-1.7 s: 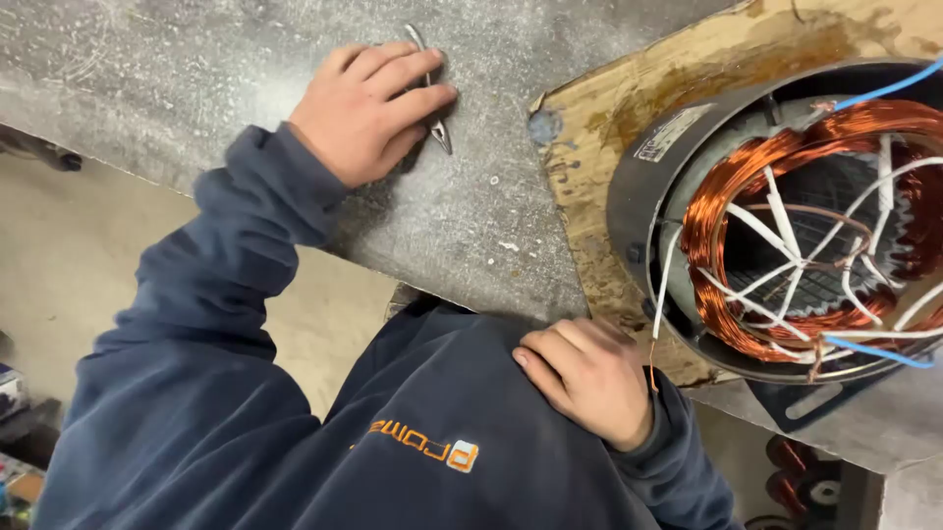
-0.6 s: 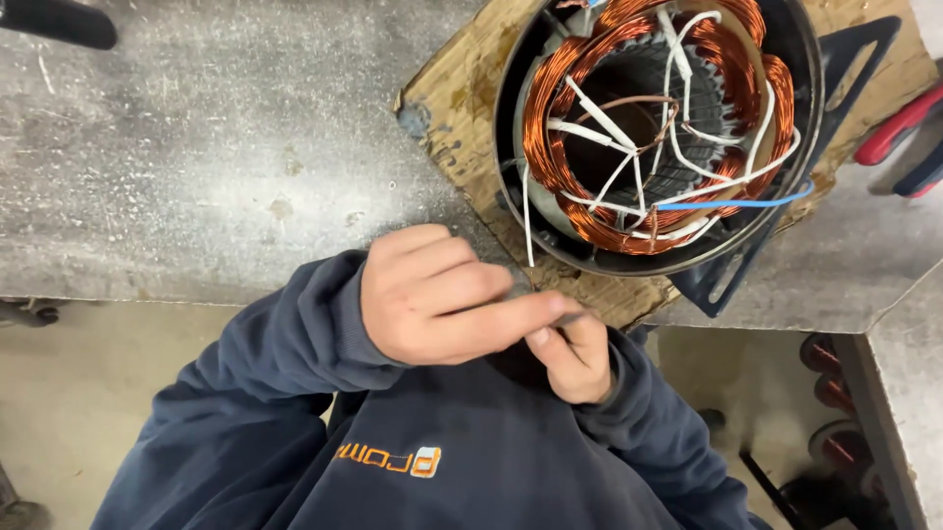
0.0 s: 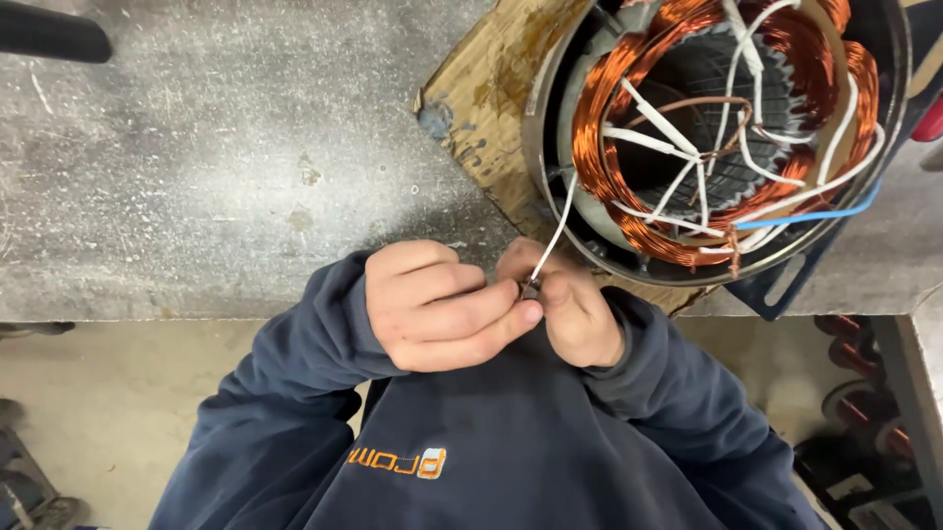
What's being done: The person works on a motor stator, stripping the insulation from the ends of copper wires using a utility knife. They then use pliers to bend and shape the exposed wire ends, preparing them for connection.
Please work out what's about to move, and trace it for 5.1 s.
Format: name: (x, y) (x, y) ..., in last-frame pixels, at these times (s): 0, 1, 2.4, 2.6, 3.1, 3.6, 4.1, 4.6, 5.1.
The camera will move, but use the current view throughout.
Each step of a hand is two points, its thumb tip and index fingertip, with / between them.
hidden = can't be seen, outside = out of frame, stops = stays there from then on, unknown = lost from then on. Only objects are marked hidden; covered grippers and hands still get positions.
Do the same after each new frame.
metal tweezer-style wire stripper: (530, 290) hidden (557, 300) (556, 302) (553, 307) (550, 312) (536, 315) (550, 307) hidden
thin white-sleeved copper lead wire: (556, 238) (553, 235) (557, 207) (550, 197) (542, 197) (552, 213) (547, 210) (539, 199) (544, 201)
left hand: (495, 298)/(533, 307) (501, 342)/(490, 315) (560, 262)/(537, 259) (559, 262)/(532, 260) (566, 257)/(533, 257) (564, 266)/(545, 264) (562, 265)/(537, 267) stops
right hand: (557, 291)/(504, 292) (528, 293)/(520, 305) (532, 314)/(542, 292) (536, 309)/(548, 293) (528, 291)/(535, 265) (531, 320)/(546, 308) (536, 316)/(545, 329) (548, 322)/(544, 325) (549, 304)/(544, 316)

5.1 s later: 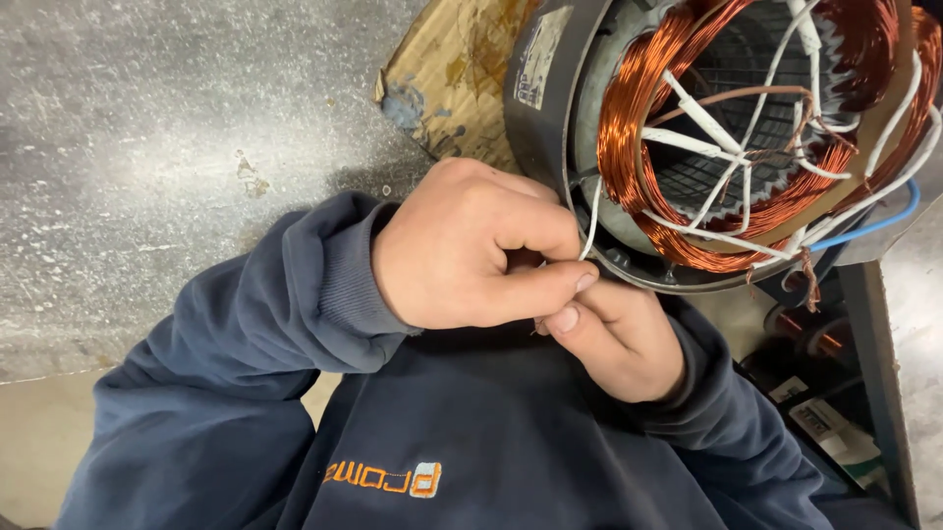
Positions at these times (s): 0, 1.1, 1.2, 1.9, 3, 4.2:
metal tweezer-style wire stripper: hidden (559, 308) hidden hidden (549, 268) hidden
thin white-sleeved copper lead wire: (592, 230) (596, 238) (599, 239) (594, 230) (602, 238) (580, 250)
left hand: (580, 280)/(552, 280) (580, 287)/(564, 287) (578, 288)/(565, 284) (582, 277)/(564, 278) (527, 312)/(511, 315) (532, 364)/(510, 344)
right hand: (555, 311)/(545, 320) (566, 313)/(541, 327) (553, 310)/(537, 304) (543, 296)/(517, 316) (564, 307)/(525, 263) (516, 355)/(517, 336)

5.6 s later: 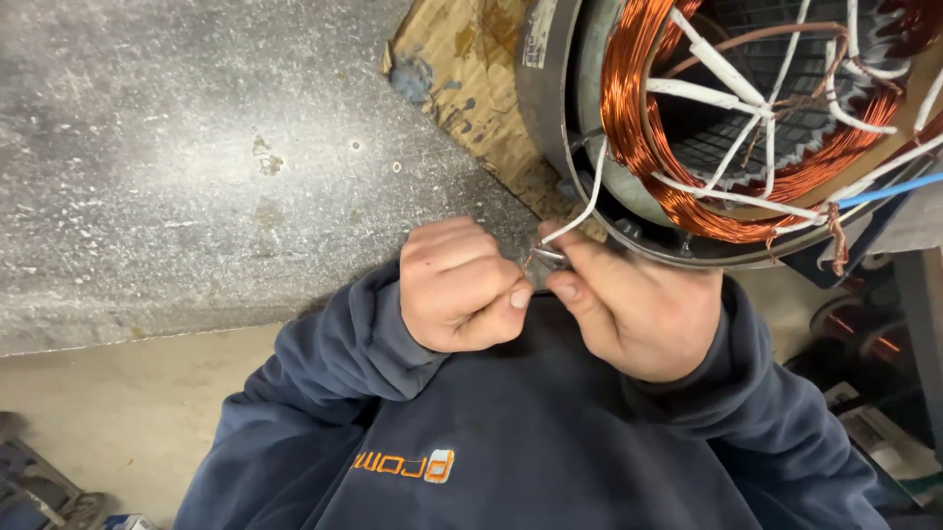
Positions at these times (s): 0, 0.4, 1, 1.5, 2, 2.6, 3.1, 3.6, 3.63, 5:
metal tweezer-style wire stripper: (548, 258) (542, 272) (567, 268) (534, 263) hidden hidden hidden (534, 243) stops
thin white-sleeved copper lead wire: (586, 211) (588, 213) (574, 210) (569, 205) (569, 203) (570, 206) (597, 207) (582, 224) (601, 241) (601, 241)
left hand: (531, 287)/(510, 285) (520, 292)/(502, 289) (547, 328)/(526, 314) (522, 294)/(516, 322) (501, 288)/(511, 324) (501, 291)/(503, 329) (572, 263)/(566, 303) (539, 295)/(496, 306) (547, 317)/(509, 324) (573, 384)/(552, 377)
right hand: (560, 269)/(555, 229) (555, 284)/(553, 252) (561, 285)/(541, 265) (497, 246)/(505, 229) (515, 253)/(491, 223) (525, 248)/(494, 215) (542, 252)/(527, 239) (531, 257)/(518, 226) stops

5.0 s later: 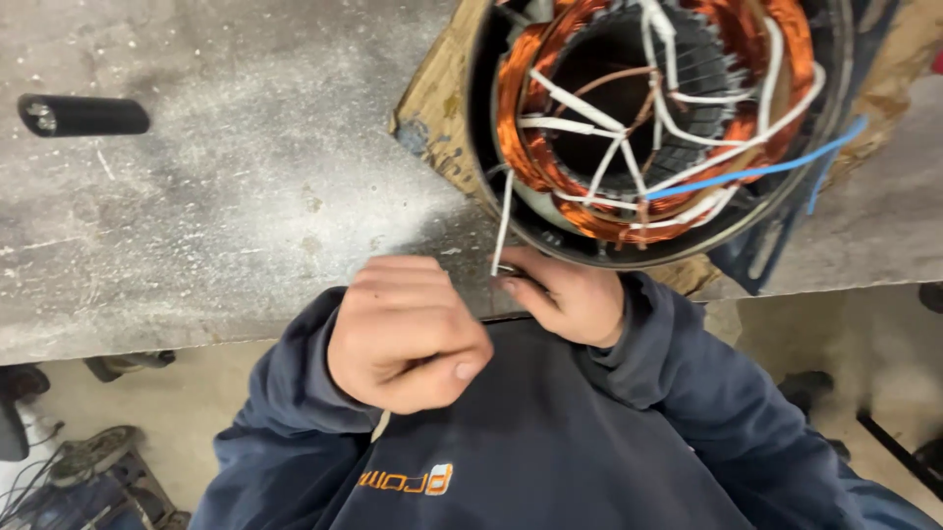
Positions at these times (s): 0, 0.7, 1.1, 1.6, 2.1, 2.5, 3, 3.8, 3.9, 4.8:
metal tweezer-style wire stripper: (508, 271) (628, 337) (694, 324) (662, 324) (644, 327) hidden hidden hidden hidden (672, 349)
double-sleeved white copper lead wire: (698, 211) (730, 251) (720, 268) (692, 268) (695, 260) (693, 274) (673, 264) (682, 270) (694, 270) (688, 293)
left hand: (470, 368)/(461, 365) (663, 289)/(638, 288) (691, 332)/(665, 344) (654, 358)/(624, 360) (617, 402)/(594, 391) (623, 421)/(587, 408) (605, 425)/(581, 408) (590, 404)/(563, 392) (588, 399)/(564, 387) (585, 381)/(569, 368)
right hand: (507, 282)/(499, 256) (624, 347)/(597, 339) (709, 312)/(633, 310) (684, 340)/(613, 332) (680, 312)/(612, 366) (685, 356)/(634, 366) (628, 368)/(606, 375) (679, 329)/(612, 347) (697, 336)/(628, 346) (708, 375)/(617, 372)

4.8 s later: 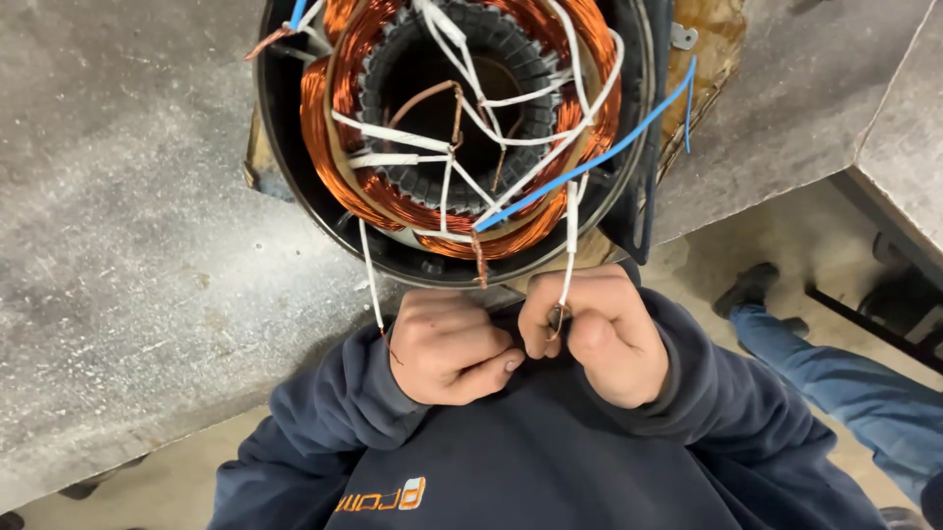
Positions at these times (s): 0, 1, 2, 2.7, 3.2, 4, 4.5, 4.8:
metal tweezer-style wire stripper: (558, 317) (557, 317) (602, 294) (697, 169) hidden hidden hidden hidden
double-sleeved white copper lead wire: (570, 250) (568, 255) (562, 245) (562, 245) (547, 222) (545, 210) (543, 215) (534, 239)
left hand: (518, 361)/(500, 352) (519, 357)/(509, 353) (540, 466)/(533, 443) (532, 336)/(507, 315) (530, 315)/(490, 345) (522, 328)/(486, 346) (528, 349)/(490, 363) (518, 353)/(494, 346)
right hand: (595, 333)/(538, 345) (616, 339)/(540, 353) (584, 310)/(610, 283) (662, 256)/(675, 234) (556, 280)/(521, 266) (548, 296)/(509, 288) (547, 280)/(519, 268) (552, 302)/(520, 294)

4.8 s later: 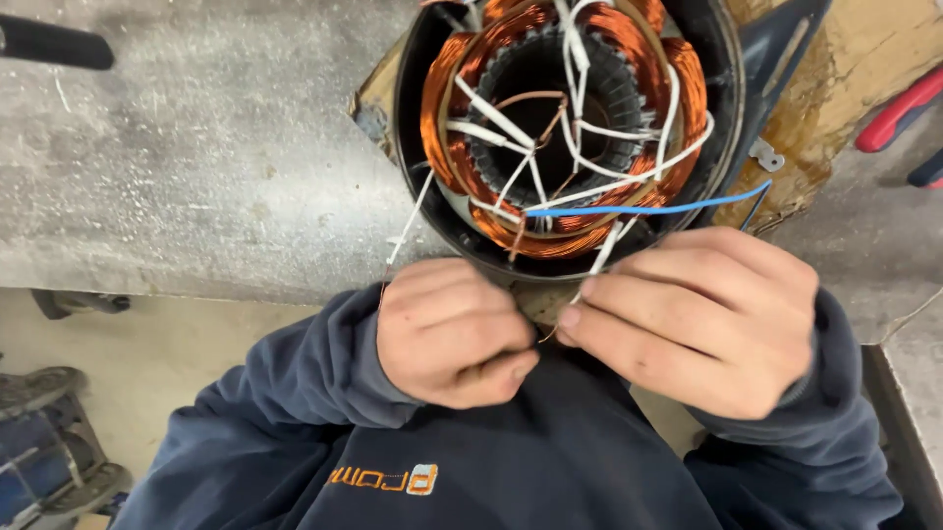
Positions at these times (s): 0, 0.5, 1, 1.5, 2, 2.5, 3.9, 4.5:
double-sleeved white copper lead wire: (600, 262) (559, 271) (566, 272) (566, 272) (558, 261) (548, 263) (559, 273) (562, 269)
left hand: (531, 360)/(516, 345) (524, 326)/(515, 310) (525, 331)/(513, 311) (528, 331)/(515, 315) (522, 341)/(508, 326) (511, 341)/(503, 335) (497, 320)/(506, 317) (499, 321)/(509, 316)
right hand: (589, 323)/(569, 304) (543, 328)/(539, 331) (561, 353)/(548, 334) (559, 343)/(555, 313) (548, 322)/(560, 298) (540, 300)/(575, 280) (521, 313)/(545, 317) (516, 321)/(538, 322)

